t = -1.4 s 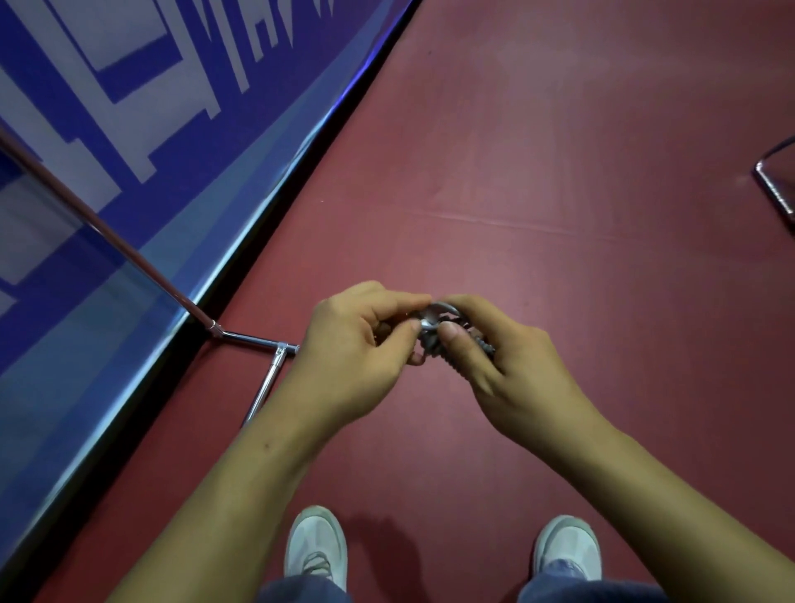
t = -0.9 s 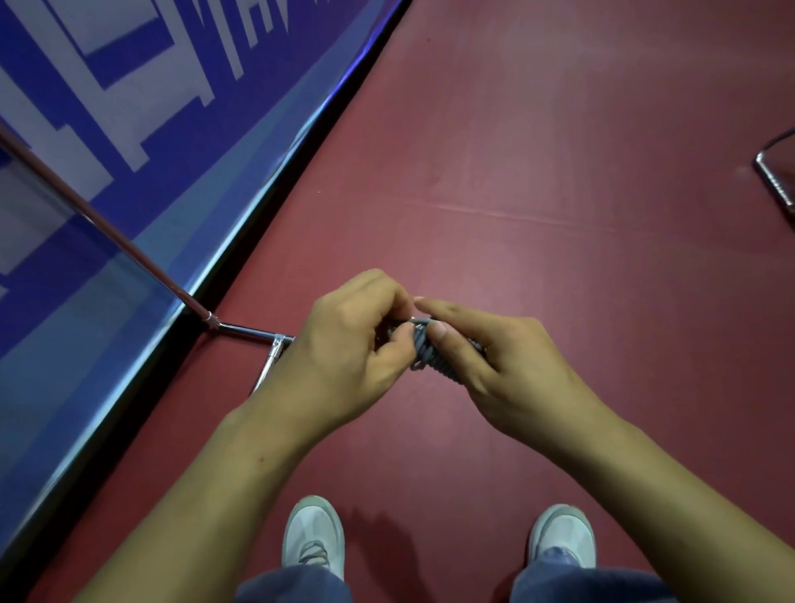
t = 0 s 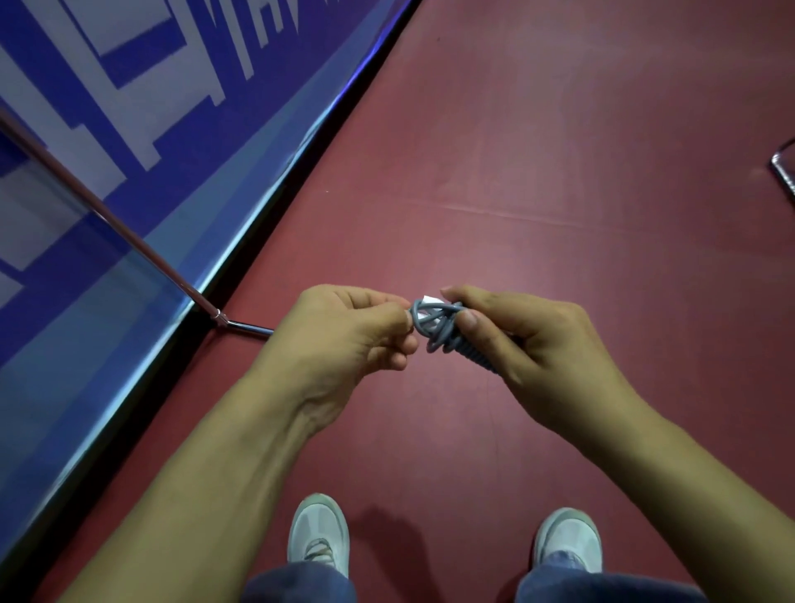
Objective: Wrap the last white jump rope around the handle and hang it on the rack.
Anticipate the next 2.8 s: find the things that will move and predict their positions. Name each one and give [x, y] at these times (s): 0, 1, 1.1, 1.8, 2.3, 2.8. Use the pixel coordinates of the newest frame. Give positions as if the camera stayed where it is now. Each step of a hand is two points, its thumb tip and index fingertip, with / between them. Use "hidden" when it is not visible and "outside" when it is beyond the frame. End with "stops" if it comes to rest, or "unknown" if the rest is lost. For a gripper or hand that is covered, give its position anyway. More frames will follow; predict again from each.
bundled grey-white jump rope: [457, 336] [481, 322] [475, 314] [443, 315] outside hidden
left hand: [403, 322]/[414, 322] [439, 315]/[441, 342] [454, 319]/[455, 348] [385, 266]/[385, 296] outside unknown
right hand: [466, 311]/[445, 298] [480, 306]/[477, 292] [480, 306]/[477, 294] [454, 294]/[437, 285] outside unknown

